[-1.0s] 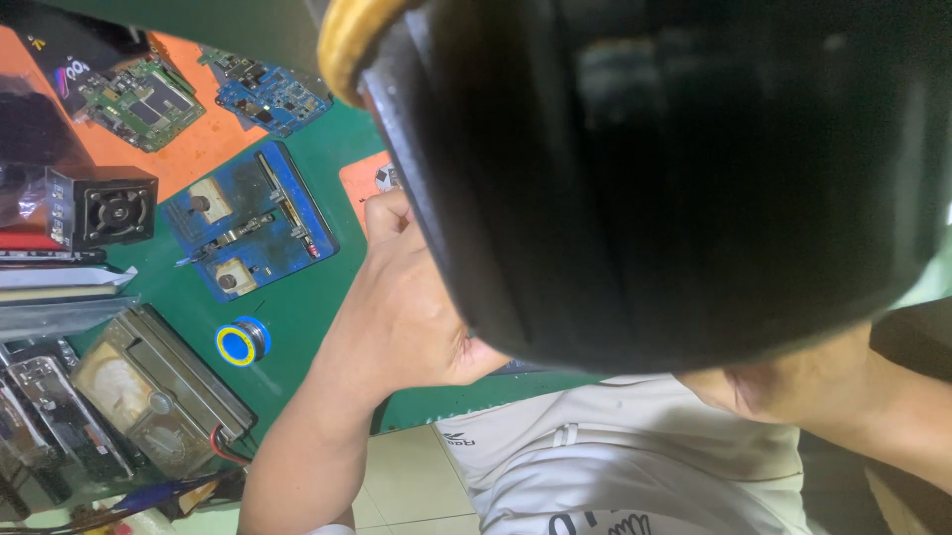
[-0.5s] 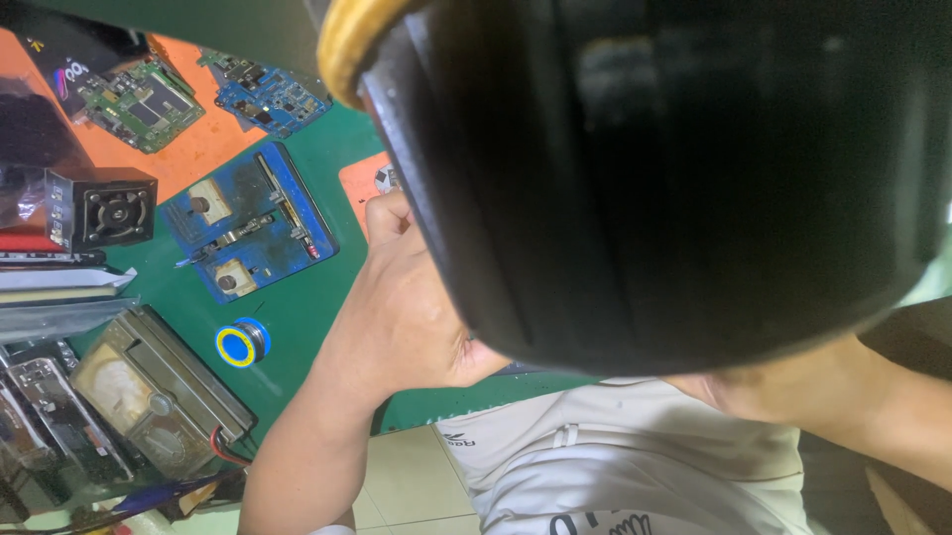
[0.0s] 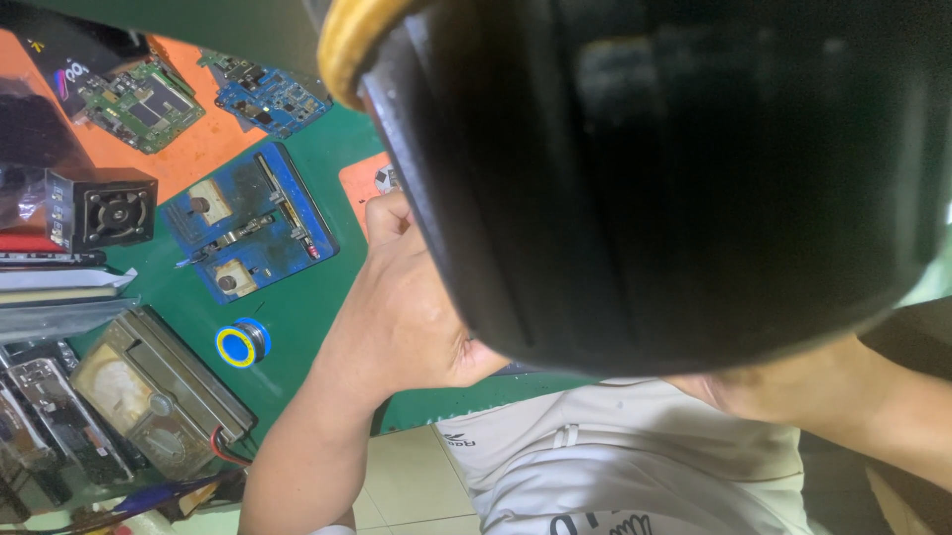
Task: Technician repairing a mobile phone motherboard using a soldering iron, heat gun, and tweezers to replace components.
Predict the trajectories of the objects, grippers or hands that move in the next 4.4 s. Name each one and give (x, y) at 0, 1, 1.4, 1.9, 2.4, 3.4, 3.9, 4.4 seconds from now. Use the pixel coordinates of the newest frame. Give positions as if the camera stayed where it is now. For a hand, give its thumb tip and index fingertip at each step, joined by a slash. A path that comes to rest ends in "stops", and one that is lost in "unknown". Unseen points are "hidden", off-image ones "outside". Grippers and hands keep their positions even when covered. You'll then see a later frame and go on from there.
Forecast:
folding magnifying loupe: hidden (655, 312) (899, 362) outside hidden hidden hidden hidden
long metal tweezers: hidden outside outside outside outside (905, 433) (871, 401) outside
left hand: (506, 300)/(453, 319) (543, 349)/(534, 321) (486, 330)/(473, 342) (487, 322)/(475, 339) (486, 307)/(475, 319) unknown

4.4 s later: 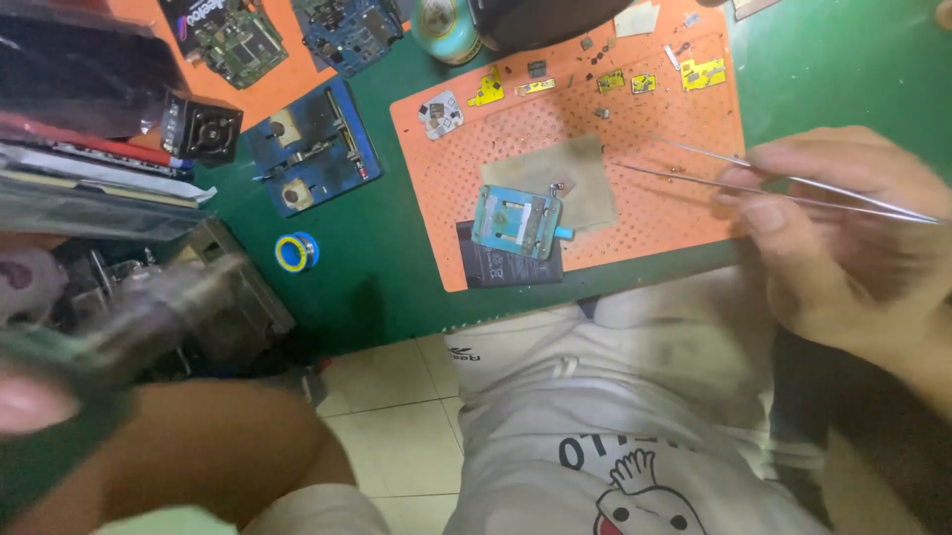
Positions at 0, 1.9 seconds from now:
long metal tweezers: (788, 186) (682, 196)
right hand: (757, 191)/(765, 155) (639, 211)/(631, 199)

